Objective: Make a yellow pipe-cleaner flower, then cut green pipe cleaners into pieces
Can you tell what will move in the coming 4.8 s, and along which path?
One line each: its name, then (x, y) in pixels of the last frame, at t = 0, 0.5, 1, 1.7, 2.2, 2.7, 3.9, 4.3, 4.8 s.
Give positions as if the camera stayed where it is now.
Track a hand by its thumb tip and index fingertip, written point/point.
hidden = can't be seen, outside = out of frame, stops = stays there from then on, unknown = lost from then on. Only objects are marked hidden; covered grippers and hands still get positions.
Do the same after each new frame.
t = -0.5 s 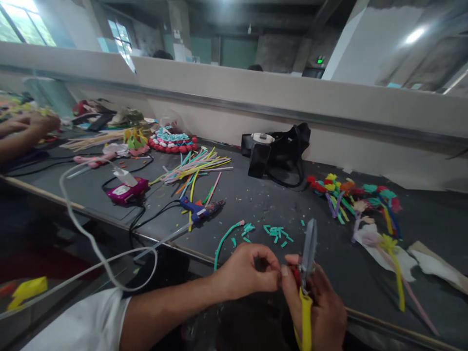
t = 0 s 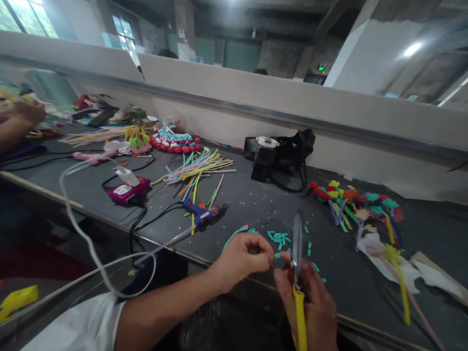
yellow and red handled scissors: (297, 286) (271, 280) (299, 277) (297, 294) (299, 289) (304, 281) (275, 286) (285, 289) (303, 293)
short green pipe-cleaner piece: (277, 255) (253, 222) (277, 257) (276, 277) (277, 275) (280, 263) (256, 227) (259, 230) (277, 282)
left hand: (275, 263)/(272, 263) (255, 229)/(253, 230) (274, 263)/(272, 264) (278, 289)/(271, 286) (284, 291)/(274, 285) (279, 272)/(274, 269) (259, 235)/(255, 235) (260, 241)/(257, 240) (272, 294)/(272, 288)
right hand: (278, 272)/(284, 260) (261, 273)/(268, 259) (280, 265)/(284, 255) (285, 275)/(284, 264) (288, 272)/(282, 264) (284, 268)/(287, 257) (268, 279)/(271, 267) (272, 277)/(277, 268) (284, 278)/(288, 267)

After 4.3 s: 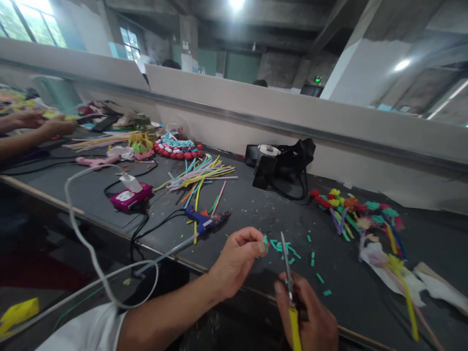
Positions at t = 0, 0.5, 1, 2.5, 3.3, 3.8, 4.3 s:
yellow and red handled scissors: (292, 301) (310, 306) (311, 300) (283, 299) (314, 303) (315, 309) (315, 294)
short green pipe-cleaner piece: (265, 240) (284, 294) hidden (265, 239) (284, 289) (288, 295) (288, 284)
left hand: (268, 250)/(264, 249) (279, 307)/(278, 301) (283, 299)/(282, 298) (269, 250)/(265, 249) (278, 296)/(279, 296) (285, 302)/(283, 302) (283, 283)/(282, 290)
right hand: (278, 288)/(282, 279) (291, 290)/(294, 278) (298, 285)/(302, 275) (276, 292)/(279, 278) (293, 290)/(297, 277) (296, 291)/(298, 278) (297, 279)/(303, 267)

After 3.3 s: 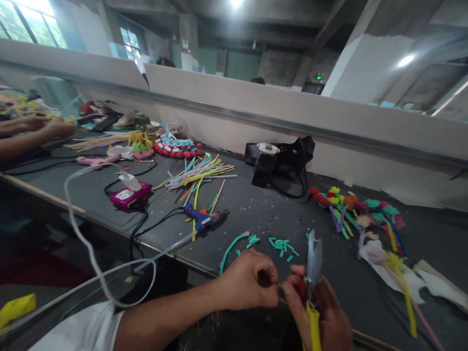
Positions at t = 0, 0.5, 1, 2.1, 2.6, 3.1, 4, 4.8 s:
yellow and red handled scissors: (310, 300) (310, 305) (311, 291) (278, 292) (277, 290) (280, 290) (285, 294) (313, 293)
short green pipe-cleaner piece: (281, 286) (284, 292) (284, 281) (262, 233) (261, 233) (260, 231) (263, 236) (286, 283)
left hand: (274, 293)/(275, 293) (281, 298)/(279, 299) (279, 280)/(279, 287) (262, 241)/(261, 241) (265, 240)/(259, 242) (262, 238)/(261, 240) (266, 246)/(263, 245) (281, 286)/(284, 296)
right hand: (289, 286)/(293, 274) (293, 288)/(295, 276) (294, 276)/(300, 265) (267, 285)/(275, 271) (269, 286)/(277, 271) (271, 283)/(277, 269) (275, 285)/(280, 274) (294, 280)/(298, 269)

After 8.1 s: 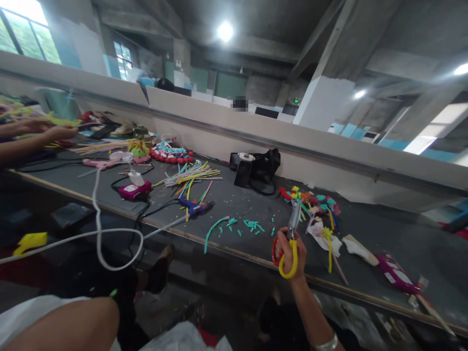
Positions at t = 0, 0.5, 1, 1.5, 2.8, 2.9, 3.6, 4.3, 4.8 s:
yellow and red handled scissors: (291, 237) (295, 239) (298, 237) (288, 226) (248, 239) (248, 240) (249, 242) (249, 244) (254, 240)
right hand: (282, 233)/(282, 233) (283, 235)/(284, 235) (286, 231)/(287, 231) (277, 222)/(278, 222) (245, 236)/(247, 230) (245, 236)/(247, 231) (246, 239)/(247, 234) (247, 240)/(248, 235) (248, 237)/(251, 234)

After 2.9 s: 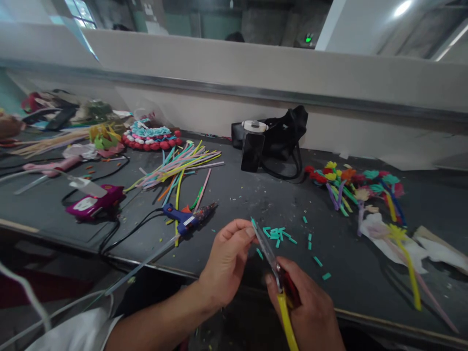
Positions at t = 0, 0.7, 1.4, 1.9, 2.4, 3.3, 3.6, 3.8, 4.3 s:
yellow and red handled scissors: (279, 286) (281, 288) (281, 289) (290, 288) (315, 290) (312, 282) (302, 289) (284, 294) (280, 294)
short green pipe-cleaner piece: (254, 224) (255, 228) (255, 228) (260, 234) (284, 284) (271, 255) (267, 246) (254, 233) (253, 231)
left hand: (254, 230)/(255, 234) (257, 233)/(255, 236) (258, 235)/(255, 237) (262, 241)/(259, 244) (280, 293)/(280, 296) (278, 283)/(279, 288) (267, 255)/(264, 259) (255, 240)/(254, 243) (256, 240)/(252, 243)
right hand: (273, 278)/(273, 264) (274, 283)/(274, 270) (275, 283)/(275, 268) (278, 280)/(280, 270) (291, 278)/(294, 265) (292, 269)/(294, 260) (282, 278)/(287, 263) (272, 285)/(279, 268) (270, 286)/(275, 271)

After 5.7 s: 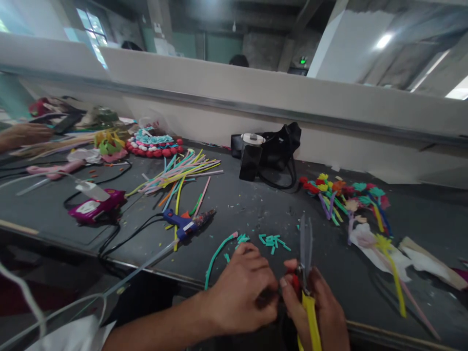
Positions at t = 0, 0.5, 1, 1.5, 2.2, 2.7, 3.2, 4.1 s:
yellow and red handled scissors: (305, 290) (301, 284) (275, 299) (274, 300) (273, 299) (286, 290) (300, 281) (284, 281)
short green pipe-cleaner piece: hidden hidden (248, 236) (250, 238) (248, 236) (247, 234) (270, 282) (253, 242)
left hand: (271, 296)/(274, 298) (270, 288)/(270, 293) (250, 244)/(248, 246) (253, 246)/(251, 248) (251, 245)/(249, 246) (249, 244)/(248, 244) (269, 288)/(265, 284) (255, 251)/(252, 254)
right hand: (286, 281)/(288, 270) (285, 275)/(287, 264) (262, 293)/(268, 276) stops

